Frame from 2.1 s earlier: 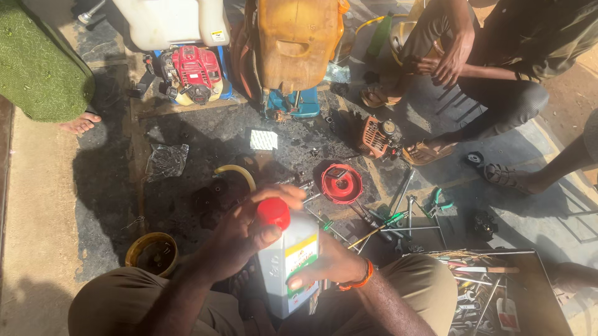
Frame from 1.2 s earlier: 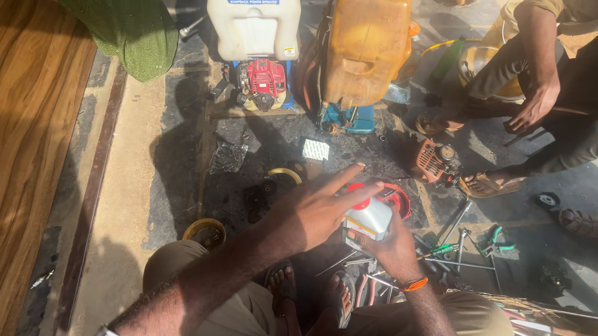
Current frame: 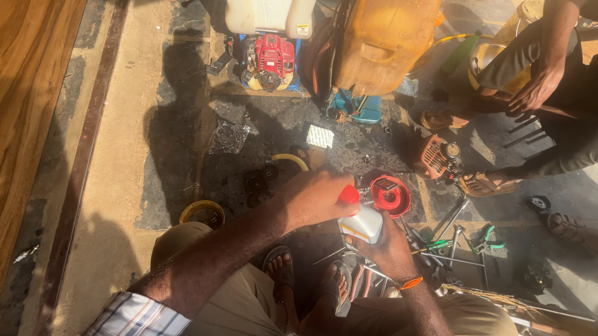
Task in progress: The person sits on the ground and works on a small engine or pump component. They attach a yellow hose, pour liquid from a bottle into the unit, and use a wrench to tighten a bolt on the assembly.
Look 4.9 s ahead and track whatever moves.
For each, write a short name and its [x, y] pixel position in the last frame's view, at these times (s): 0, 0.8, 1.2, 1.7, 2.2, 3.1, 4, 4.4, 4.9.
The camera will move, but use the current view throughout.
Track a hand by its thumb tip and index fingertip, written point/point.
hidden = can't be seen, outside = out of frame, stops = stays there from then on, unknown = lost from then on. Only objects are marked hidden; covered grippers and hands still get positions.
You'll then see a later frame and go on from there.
plastic oil bottle: [361, 224] [372, 216] [369, 214] [368, 211] [372, 211] [371, 211] [378, 217] [389, 203] [408, 204]
small red bottle cap: [348, 196] [264, 132] [263, 129] [264, 130] [262, 132] [262, 131] [253, 166] [259, 238] [253, 233]
left hand: [355, 208]/[346, 191] [270, 127]/[277, 130] [271, 125]/[277, 129] [272, 124]/[276, 131] [273, 126]/[277, 134] [272, 127]/[274, 133] [249, 163]/[256, 165] [252, 224]/[251, 227] [249, 197]/[247, 209]
right hand: [347, 240]/[370, 208] [364, 232]/[388, 201] [363, 228]/[386, 206] [365, 228]/[386, 200] [371, 228]/[392, 206] [370, 226]/[391, 207] [366, 228]/[391, 205] [377, 212]/[391, 186] [391, 213]/[415, 191]

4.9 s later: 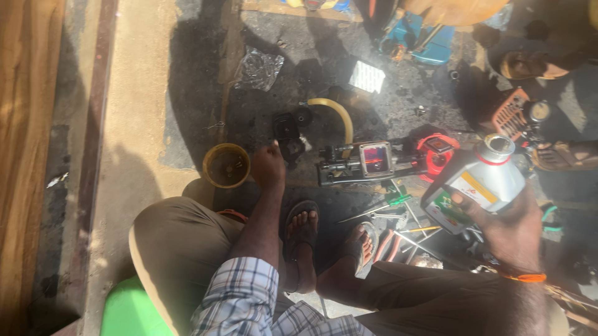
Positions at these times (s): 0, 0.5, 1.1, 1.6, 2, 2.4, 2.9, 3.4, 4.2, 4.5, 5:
plastic oil bottle: [478, 189] [546, 235] [496, 226] [430, 203] [410, 198] [401, 194] [403, 193] [403, 191] [469, 184] [486, 190] [462, 209]
metal pump assembly with yellow hose: [364, 162] [375, 162] [379, 161] [382, 160] [388, 163] [387, 163] [389, 164] [389, 163] [379, 163] stops
left hand: [279, 145]/[276, 156] [374, 188]/[370, 136] [374, 189]/[366, 139] [379, 188]/[370, 140] [383, 191]/[372, 141] [381, 192]/[373, 142] [382, 193]/[373, 141] [383, 192]/[373, 141] [376, 188]/[368, 142] stops
right hand: [454, 198]/[491, 172] [482, 214]/[523, 192] [457, 210]/[498, 192] [427, 213]/[468, 193] [420, 211]/[455, 188] [424, 208]/[452, 179] [429, 205]/[455, 186] [429, 204]/[458, 183] [457, 192]/[488, 168] [472, 190]/[502, 186] [449, 220]/[474, 216]

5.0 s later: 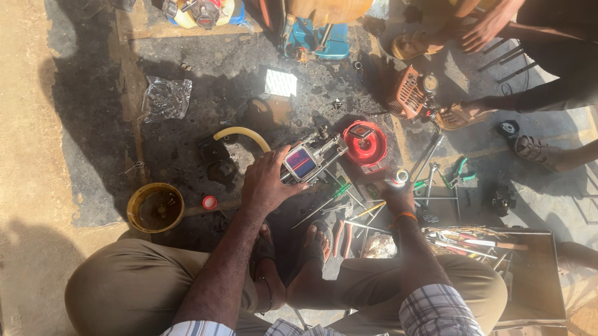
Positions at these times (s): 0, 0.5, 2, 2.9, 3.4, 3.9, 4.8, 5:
plastic oil bottle: [385, 182] [398, 187] stops
metal pump assembly with yellow hose: [303, 163] [302, 164] [302, 161] [298, 171] [302, 170] [302, 172] [306, 149] [305, 153]
square metal cover with yellow plug: [361, 132] [361, 132] [382, 151] [303, 168] [303, 166] [303, 166] [301, 160] [298, 165]
left hand: [307, 189]/[287, 145] [306, 189]/[286, 144] [304, 185]/[285, 143] [298, 180]/[291, 149] [296, 184]/[288, 148] [295, 186]/[288, 149] [288, 174]/[286, 134] [286, 180]/[285, 137]
right hand: [382, 192]/[401, 183] [402, 147]/[402, 145] [428, 150]/[383, 136] [290, 183]/[313, 146] [311, 163]/[319, 148] [328, 174]/[328, 167] [359, 113]/[360, 114] [336, 135]/[339, 134]

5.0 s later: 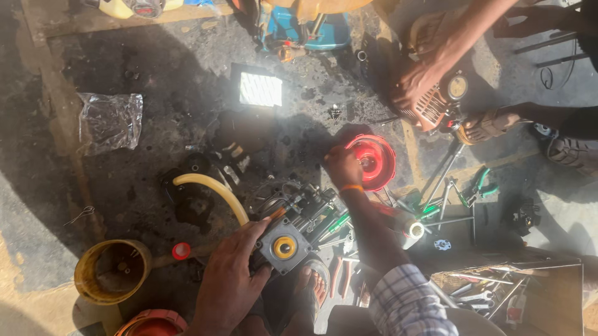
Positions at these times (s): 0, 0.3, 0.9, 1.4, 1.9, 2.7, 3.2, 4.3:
large round red lid: [370, 162] [370, 162] [370, 162] [370, 162] [370, 162] [345, 165] stops
right hand: [332, 155]/[336, 152] [348, 155]/[350, 154] [366, 162]/[372, 161] [358, 168]/[370, 159] [358, 164]/[364, 166] [345, 165]/[356, 165] [349, 162]/[354, 164] [354, 150]/[354, 149]

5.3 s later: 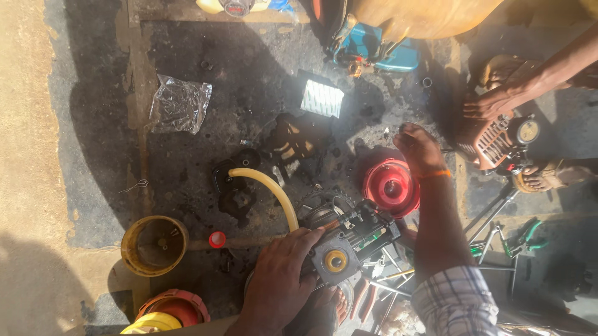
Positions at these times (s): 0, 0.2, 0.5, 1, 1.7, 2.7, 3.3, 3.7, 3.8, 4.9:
metal pump assembly with yellow hose: [348, 245] [349, 246] [347, 247] [343, 251] [327, 254] [338, 252] [334, 256] [334, 250] [335, 247] [337, 244]
square metal cover with yellow plug: [335, 260] [337, 261] [338, 265] [333, 256] [321, 246] [340, 244] [338, 246] [338, 240] stops
left hand: [315, 279]/[316, 228] [315, 281]/[318, 228] [314, 282]/[318, 232] [309, 274]/[315, 229] [307, 269]/[305, 227] [324, 265]/[322, 223] [322, 266]/[321, 224] [322, 261]/[322, 219] stops
right hand: [409, 133]/[404, 129] [399, 132]/[402, 134] [390, 126]/[401, 128] [422, 131]/[418, 124] [419, 258]/[396, 238] [366, 260]/[368, 244] [360, 264]/[368, 248] [361, 251]/[373, 238] [362, 247]/[374, 234] [366, 252]/[371, 234]

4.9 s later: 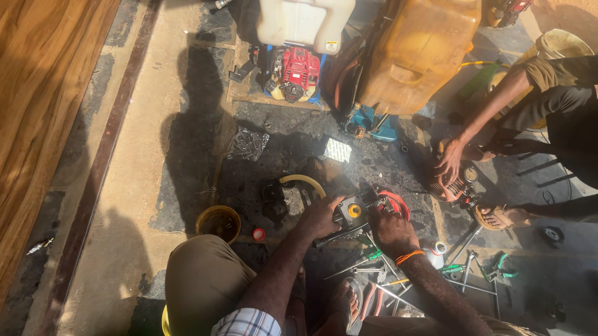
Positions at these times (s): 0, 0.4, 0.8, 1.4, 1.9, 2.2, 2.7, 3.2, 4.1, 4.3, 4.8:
left hand: [340, 227]/[342, 195] [342, 227]/[344, 192] [347, 226]/[339, 193] [346, 228]/[337, 193] [347, 225]/[340, 190] [348, 229]/[339, 193] [347, 237]/[339, 202] [346, 236]/[336, 202] [348, 235]/[344, 209] stops
right hand: [371, 217]/[374, 212] [372, 212]/[376, 205] [371, 204]/[378, 205] [376, 227]/[368, 224] [367, 224]/[359, 221] [364, 215]/[357, 215] [351, 209]/[346, 207] [348, 213]/[346, 207] [348, 217]/[349, 205] [341, 217]/[346, 204] [337, 217]/[348, 209]

